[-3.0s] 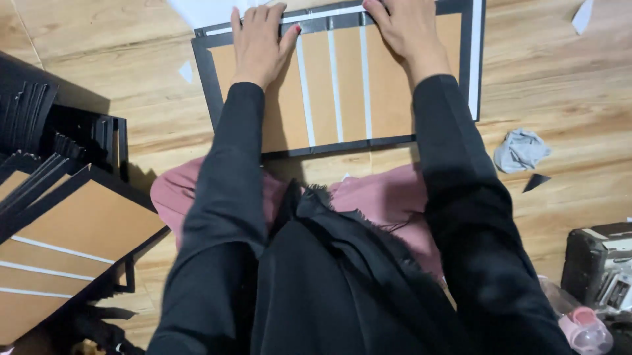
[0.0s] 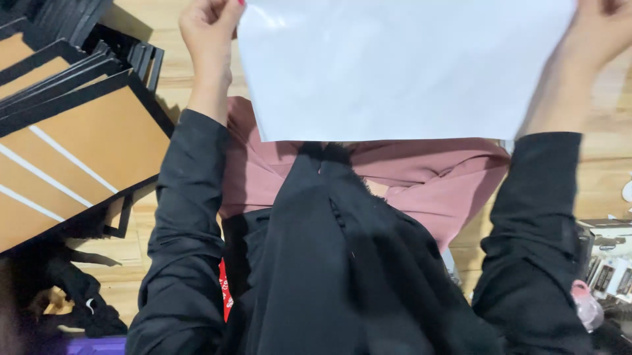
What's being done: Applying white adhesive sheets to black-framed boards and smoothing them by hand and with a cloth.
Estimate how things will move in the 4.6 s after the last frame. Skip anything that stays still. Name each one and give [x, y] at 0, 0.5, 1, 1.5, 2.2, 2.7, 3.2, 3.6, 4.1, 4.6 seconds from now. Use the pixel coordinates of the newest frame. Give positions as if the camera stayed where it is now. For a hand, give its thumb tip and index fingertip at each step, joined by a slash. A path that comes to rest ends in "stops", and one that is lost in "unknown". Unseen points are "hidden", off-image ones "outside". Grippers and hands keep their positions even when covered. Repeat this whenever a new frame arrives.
glossy white adhesive sheet: [395, 61] [388, 58] [387, 43] [381, 43] [383, 39] [385, 35] [384, 27] [379, 39] [387, 61] [387, 61]
left hand: [236, 3]/[235, 5] [265, 25]/[263, 24] [267, 13]/[264, 13] [270, 15]/[267, 17] [275, 12]/[271, 15] [275, 8]/[272, 10] [275, 5]/[272, 8] [275, 12]/outside [378, 62]/[360, 25] [299, 55]/[274, 29]

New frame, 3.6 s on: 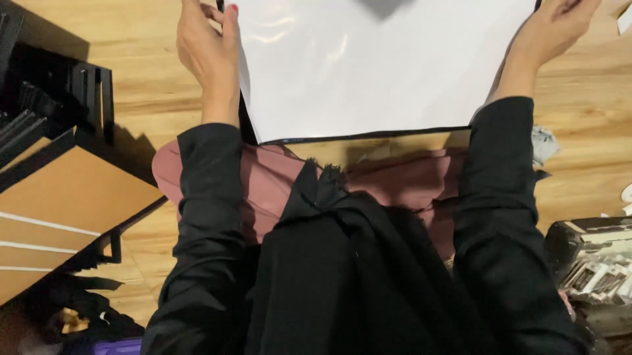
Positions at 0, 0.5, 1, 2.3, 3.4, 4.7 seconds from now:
glossy white adhesive sheet: [375, 61] [383, 72] stops
long grey cloth: hidden [370, 34] [370, 34] [370, 34] [370, 34] [579, 63]
left hand: [227, 6]/outside [377, 72]/[350, 28] [270, 66]/[229, 38] [376, 92]/[349, 40] [218, 60]/[170, 38] [350, 81]/[326, 41]
right hand: outside [376, 36]/[422, 6] [494, 70]/[550, 58] [447, 53]/[491, 20] [535, 54]/[592, 51] [568, 82]/[617, 39]

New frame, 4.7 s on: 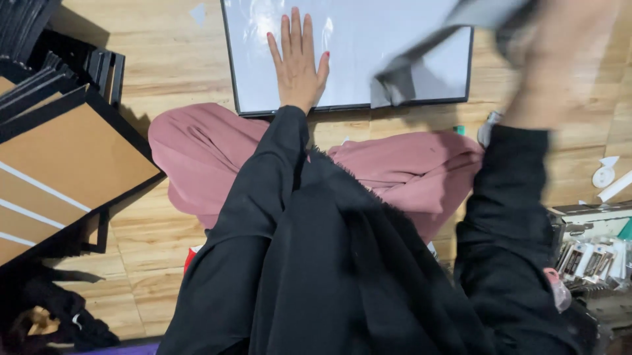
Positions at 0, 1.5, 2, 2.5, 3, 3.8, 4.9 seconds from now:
long grey cloth: [484, 18] [336, 26] [247, 10] [240, 31] [282, 30] [259, 7] [243, 24]
left hand: [326, 54]/[306, 15] [311, 33]/outside [177, 49]/[188, 23] [205, 37]/[206, 25] [237, 39]/[221, 16] [223, 37]/[224, 23] [175, 44]/[210, 26]
right hand: [483, 41]/[504, 4] [327, 58]/[321, 29] [237, 48]/[226, 8] [251, 67]/[238, 32] [281, 55]/[275, 22] [254, 32]/outside [237, 70]/[231, 27]

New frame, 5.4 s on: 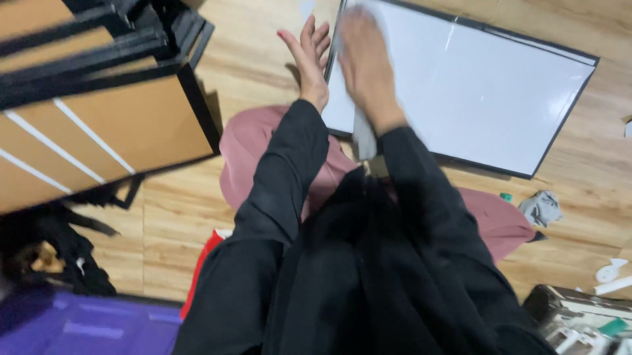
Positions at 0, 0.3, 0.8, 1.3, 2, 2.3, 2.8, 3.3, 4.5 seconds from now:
long grey cloth: [359, 24] [346, 93] [462, 60] [479, 55] [478, 94] [502, 89] [461, 141] [460, 157] [451, 179]
left hand: [281, 38]/[316, 13] [275, 40]/[313, 9] [414, 80]/[421, 42] [412, 76]/[420, 37] [412, 79]/[422, 40] [412, 78]/[420, 41] [416, 76]/[423, 41] [411, 79]/[417, 44] [412, 82]/[417, 48]
right hand: [339, 62]/[340, 27] [328, 133]/[328, 105] [425, 86]/[445, 57] [443, 91]/[459, 66] [430, 123]/[468, 91] [457, 92]/[502, 67] [421, 162]/[447, 135] [432, 156]/[441, 137] [443, 182]/[442, 170]

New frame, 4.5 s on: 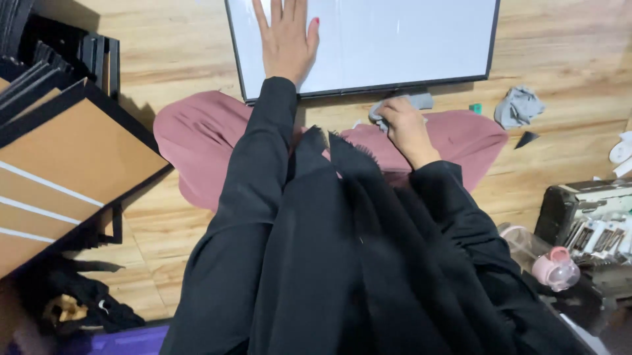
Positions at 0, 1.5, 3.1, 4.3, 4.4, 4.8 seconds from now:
long grey cloth: [393, 106] [497, 69] outside [316, 35] [304, 51] [320, 102]
left hand: [314, 21]/outside [311, 19]/outside [315, 18]/outside [230, 16]/outside [226, 9]/outside [247, 15]/outside
right hand: [388, 112]/[380, 100] [536, 42]/[525, 42] outside [270, 70]/[264, 31] [262, 98]/[257, 61] [299, 135]/[289, 122]

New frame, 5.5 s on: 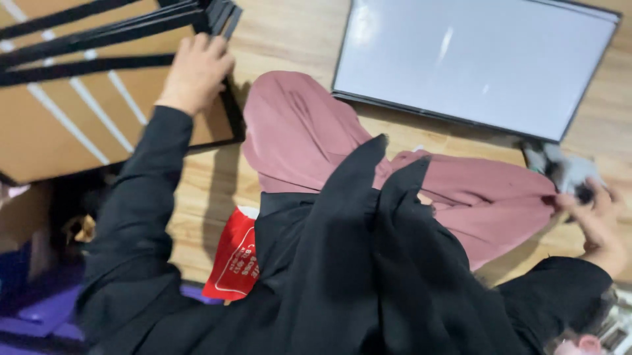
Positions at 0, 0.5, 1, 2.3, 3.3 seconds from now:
black-framed brown board: [99, 116] [244, 46] [478, 41] [472, 39] [469, 44]
left hand: [221, 76]/[225, 59] outside outside unknown
right hand: [571, 200]/[594, 180] [414, 138]/[473, 77] [575, 103]/[607, 77] [468, 127]/[508, 53] [506, 134]/[563, 70]

